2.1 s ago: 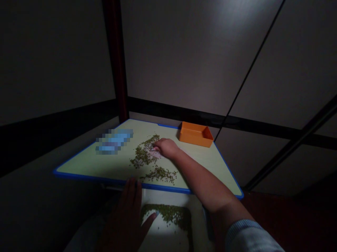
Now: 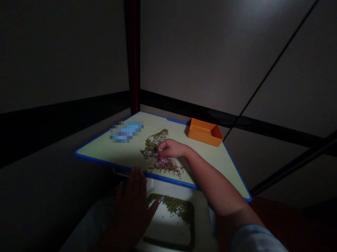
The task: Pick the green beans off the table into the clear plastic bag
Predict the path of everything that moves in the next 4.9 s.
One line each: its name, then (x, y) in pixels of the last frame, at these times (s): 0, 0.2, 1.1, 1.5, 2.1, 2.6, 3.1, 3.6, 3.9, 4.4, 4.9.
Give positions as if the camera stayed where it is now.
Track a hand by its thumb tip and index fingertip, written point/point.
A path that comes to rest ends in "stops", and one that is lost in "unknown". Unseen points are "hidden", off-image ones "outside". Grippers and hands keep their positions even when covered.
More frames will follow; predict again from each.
clear pink plastic protractor: (163, 162) (159, 168) (164, 160) (171, 156) (169, 158) (174, 153) (174, 153) (174, 164) (175, 166) (176, 172) (175, 171)
right hand: (156, 157)/(163, 158) (152, 161)/(159, 163) (157, 155)/(166, 154) (162, 149)/(170, 152) (161, 155)/(168, 154) (165, 149)/(172, 149) (166, 149)/(172, 149) (165, 162)/(171, 160) (167, 166)/(171, 163) (170, 174)/(173, 168) (168, 173)/(172, 167)

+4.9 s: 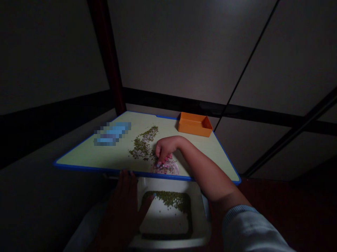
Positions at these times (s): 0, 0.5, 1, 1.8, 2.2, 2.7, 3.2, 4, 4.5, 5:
clear pink plastic protractor: (166, 167) (165, 166) (162, 162) (172, 151) (170, 152) (164, 152) (163, 152) (169, 149) (163, 152) (161, 152)
right hand: (159, 170)/(163, 163) (158, 169)/(162, 162) (156, 163)/(160, 159) (166, 148)/(172, 146) (167, 148)/(170, 147) (157, 146)/(163, 148) (158, 145)/(164, 146) (165, 144)/(169, 144) (158, 146)/(164, 148) (156, 146)/(162, 148)

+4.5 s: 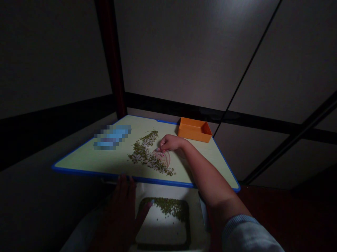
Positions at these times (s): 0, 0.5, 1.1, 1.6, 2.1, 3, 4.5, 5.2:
clear pink plastic protractor: (163, 157) (161, 157) (160, 157) (164, 156) (170, 158) (188, 164) (188, 173) (187, 176)
left hand: (147, 202)/(133, 178) (147, 202)/(134, 178) (146, 202)/(133, 179) (147, 202)/(133, 179) (149, 205)/(141, 178) (147, 206)/(145, 179) stops
right hand: (158, 151)/(163, 153) (155, 151)/(161, 153) (156, 149)/(162, 151) (160, 148)/(166, 150) (164, 152)/(170, 153) (186, 159)/(187, 160) (182, 172)/(186, 170) (181, 174)/(185, 175)

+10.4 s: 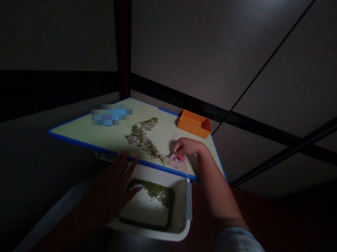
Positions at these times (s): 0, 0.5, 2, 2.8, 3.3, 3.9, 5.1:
clear pink plastic protractor: (176, 163) (178, 165) (177, 164) (177, 165) (178, 162) (180, 153) (178, 151)
right hand: (172, 158)/(176, 160) (173, 161)/(177, 162) (174, 159)/(178, 160) (173, 161)/(178, 162) (175, 157)/(179, 159) (180, 148)/(181, 151) (176, 146)/(178, 148)

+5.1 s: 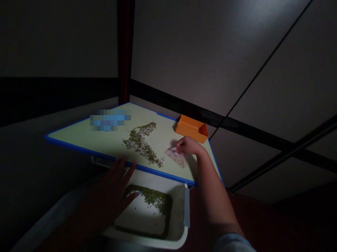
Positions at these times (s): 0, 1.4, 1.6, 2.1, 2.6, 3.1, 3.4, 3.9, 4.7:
clear pink plastic protractor: (176, 156) (177, 165) (177, 165) (178, 165) (178, 165) (178, 165) (176, 168) (172, 170) (178, 164)
right hand: (174, 151)/(176, 153) (172, 159)/(177, 161) (172, 159)/(177, 162) (172, 159)/(176, 161) (172, 159)/(178, 161) (173, 159)/(178, 161) (172, 162)/(176, 164) (166, 164)/(171, 165) (174, 158)/(177, 160)

